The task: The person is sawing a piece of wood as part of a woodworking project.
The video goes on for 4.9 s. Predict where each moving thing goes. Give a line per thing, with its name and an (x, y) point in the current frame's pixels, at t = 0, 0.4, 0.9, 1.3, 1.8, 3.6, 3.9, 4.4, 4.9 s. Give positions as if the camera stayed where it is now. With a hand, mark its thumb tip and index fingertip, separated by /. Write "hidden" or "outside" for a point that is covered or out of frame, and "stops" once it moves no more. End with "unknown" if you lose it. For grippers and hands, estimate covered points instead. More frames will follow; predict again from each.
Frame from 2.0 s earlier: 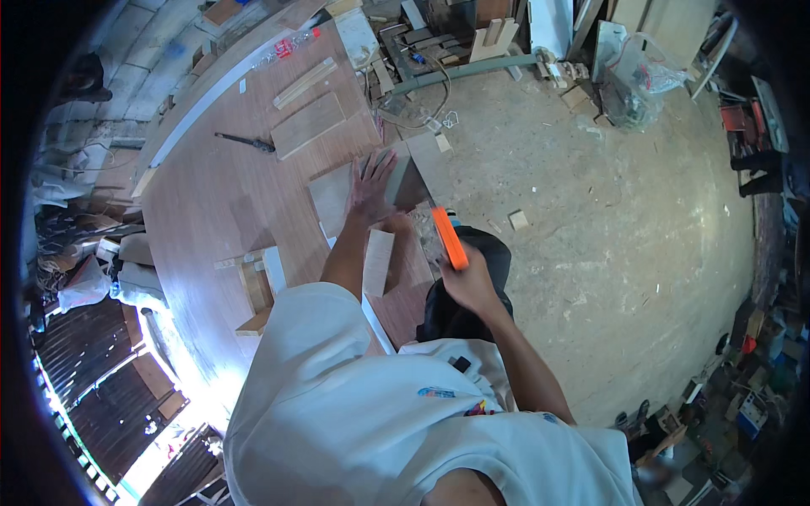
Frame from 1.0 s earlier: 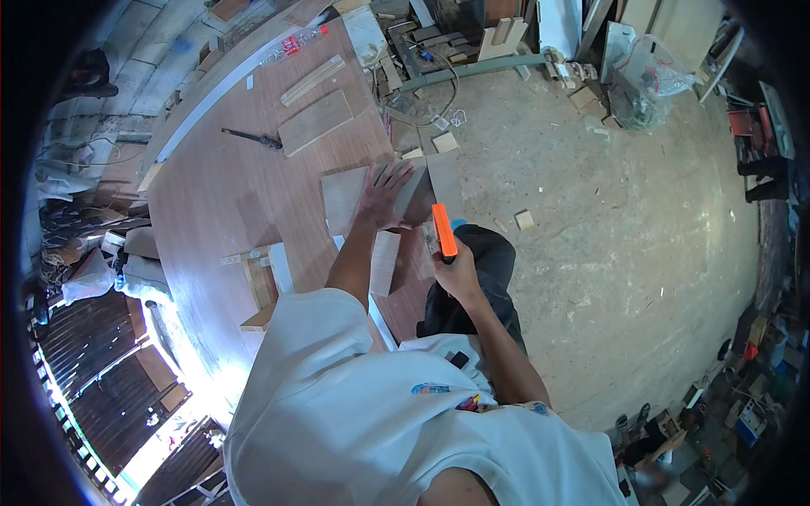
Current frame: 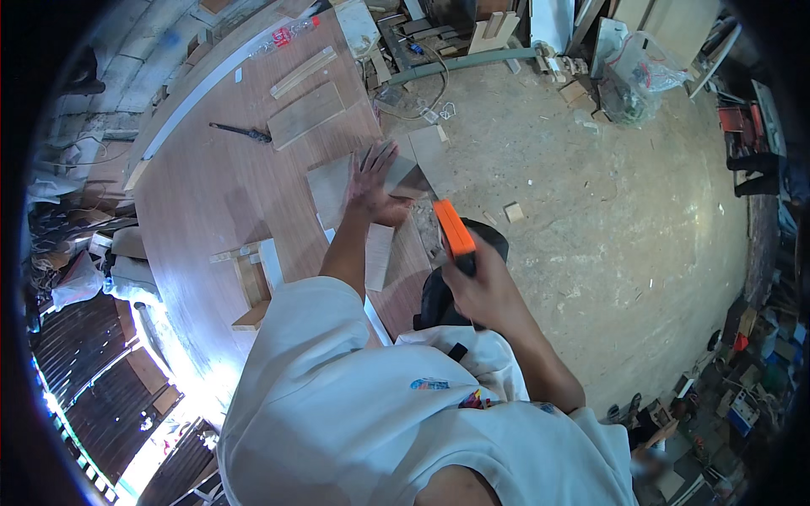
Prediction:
hand saw with orange handle: (444, 213) (431, 179) (433, 185) (447, 232) (441, 220) (444, 236) (427, 171) (434, 180) (441, 199)
right hand: (447, 259)/(443, 243) (431, 227)/(430, 222) (430, 228)/(429, 222) (448, 278)/(445, 261) (440, 272)/(439, 264) (444, 283)/(440, 271) (422, 213)/(421, 206) (429, 224)/(430, 216) (439, 245)/(436, 237)

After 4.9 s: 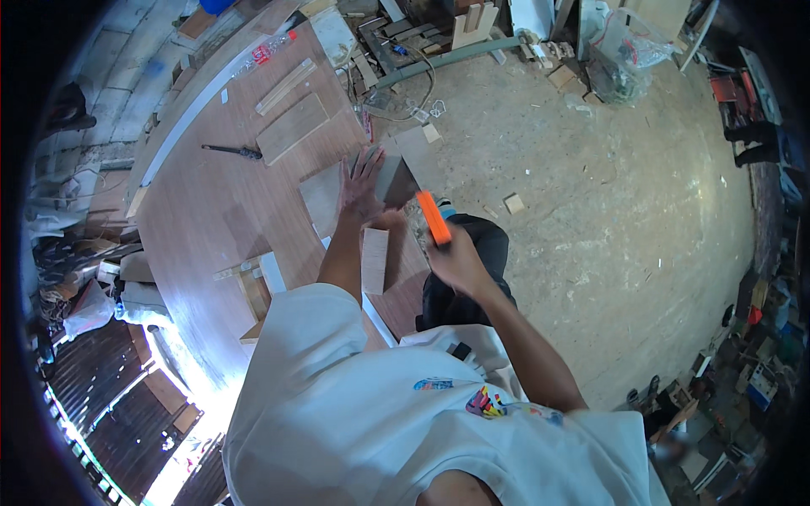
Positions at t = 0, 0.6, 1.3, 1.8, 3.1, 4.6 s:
hand saw with orange handle: (424, 200) (425, 199) (403, 175) (427, 193) (496, 187) (389, 76)
small wood block with one white face: (375, 261) (375, 261) (375, 261) (375, 261) (375, 261) (358, 286)
left hand: (392, 205)/(382, 154) (393, 206)/(382, 152) (394, 204)/(380, 153) (400, 205)/(386, 153) (399, 208)/(382, 154) (377, 233)/(370, 229)
right hand: (427, 246)/(424, 239) (429, 247)/(428, 237) (402, 212)/(400, 209) (430, 241)/(428, 231) (501, 233)/(503, 228) (427, 136)/(419, 114)

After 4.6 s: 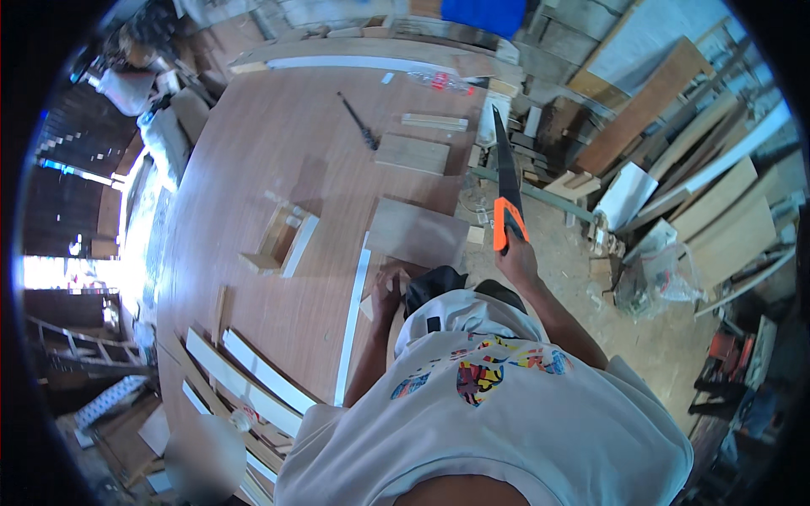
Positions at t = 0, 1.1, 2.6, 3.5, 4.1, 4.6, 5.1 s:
hand saw with orange handle: (508, 187) (485, 207) (483, 208) (483, 204) stops
small wood block with one white face: (375, 302) (378, 289) (339, 292) (315, 265) (313, 265) (306, 265) (324, 267)
left hand: (402, 277)/(399, 270) (393, 295)/(368, 290) (335, 287)/(347, 282) (312, 262)/(313, 259) (308, 261)/(310, 259) (307, 261)/(304, 257) (317, 271)/(328, 260)
right hand: (495, 246)/(502, 227) (477, 271)/(478, 263) (468, 277)/(472, 267) (473, 275)/(475, 266) stops

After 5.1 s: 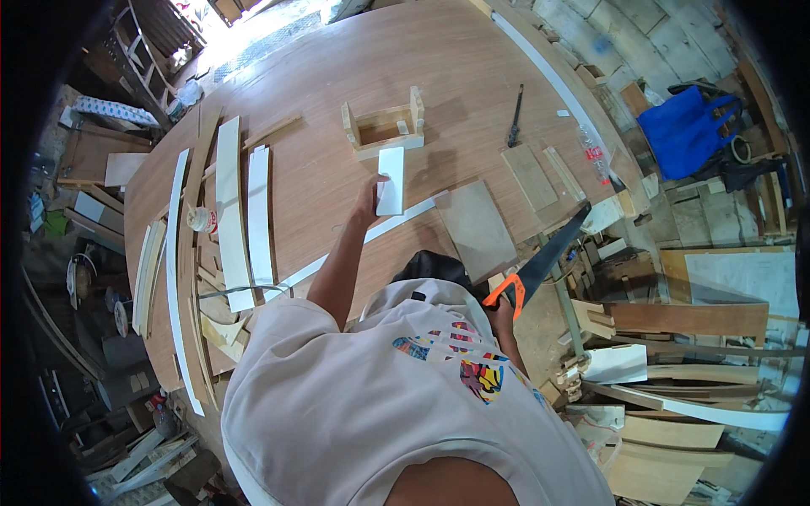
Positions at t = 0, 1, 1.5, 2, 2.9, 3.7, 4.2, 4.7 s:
hand saw with orange handle: (540, 264) (529, 252) (527, 235) (530, 234) (560, 257) (518, 330) (464, 340) (414, 348)
small wood block with one white face: (391, 181) (369, 265) (368, 266) (369, 266) (362, 270) stops
long thin wooden strip: (192, 310) (192, 310) (192, 310) (192, 310) (192, 310) (192, 310) (177, 348) (159, 323)
left hand: (383, 178)/(397, 180) (370, 271)/(363, 268) (369, 271)/(364, 265) (369, 269)/(365, 264) (352, 259)/(350, 258) (222, 329)/(215, 328) (209, 319)/(205, 320) (191, 299)/(190, 299)
right hand: (482, 304)/(488, 296) (476, 274)/(483, 270) (472, 247)/(476, 249) (471, 243)/(480, 248) (534, 272)/(539, 277) (468, 350)/(478, 344) (461, 362)/(462, 363) (411, 351)/(413, 353)

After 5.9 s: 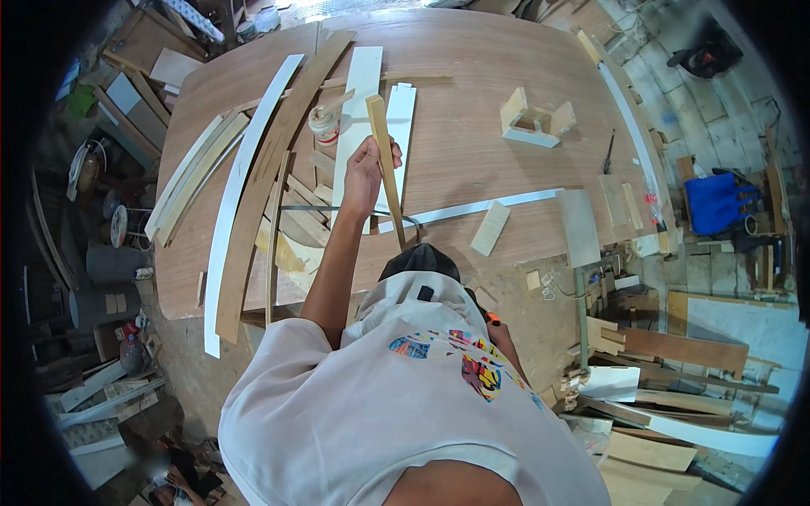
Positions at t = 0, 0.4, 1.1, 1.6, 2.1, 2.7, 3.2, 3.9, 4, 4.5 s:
long thin wooden strip: (387, 171) (397, 166) (403, 160) (409, 164) (403, 183) (415, 188) (421, 184) (434, 172) stops
left hand: (371, 137)/(394, 142) (382, 134)/(404, 137) (394, 127)/(404, 124) (423, 137)/(428, 145) (443, 158)/(434, 145) (454, 172)/(448, 157) (463, 177)/(455, 161) (444, 152)/(447, 147) stops
right hand: (483, 323)/(485, 326) (481, 329)/(480, 338) (477, 324)/(478, 329) stops

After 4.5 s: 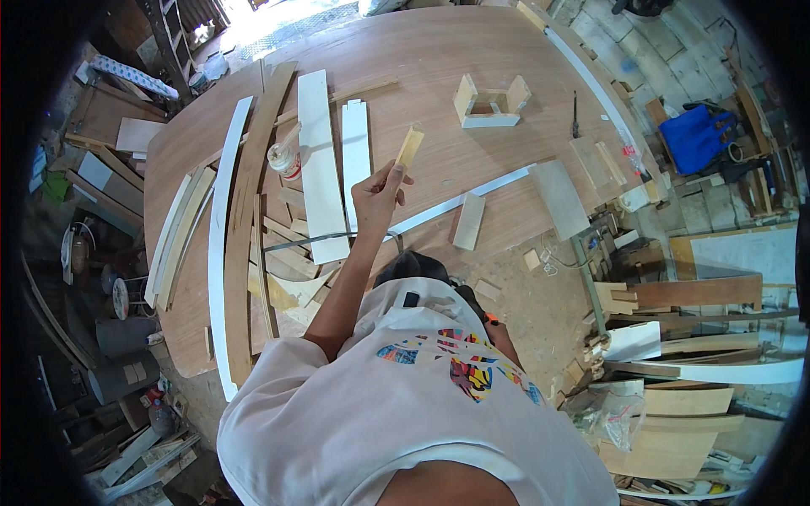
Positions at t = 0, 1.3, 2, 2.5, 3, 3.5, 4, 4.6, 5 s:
long thin wooden strip: (385, 194) (384, 201) (384, 202) (381, 207) (386, 209) (392, 210) (389, 212) (389, 245) (419, 229)
left hand: (398, 165)/(401, 160) (404, 168)/(404, 177) (406, 168)/(405, 182) (403, 170)/(401, 193) (416, 172)/(410, 198) (427, 177)/(418, 202) (425, 179)/(416, 203) (455, 226)/(432, 240) (486, 246)/(465, 240)

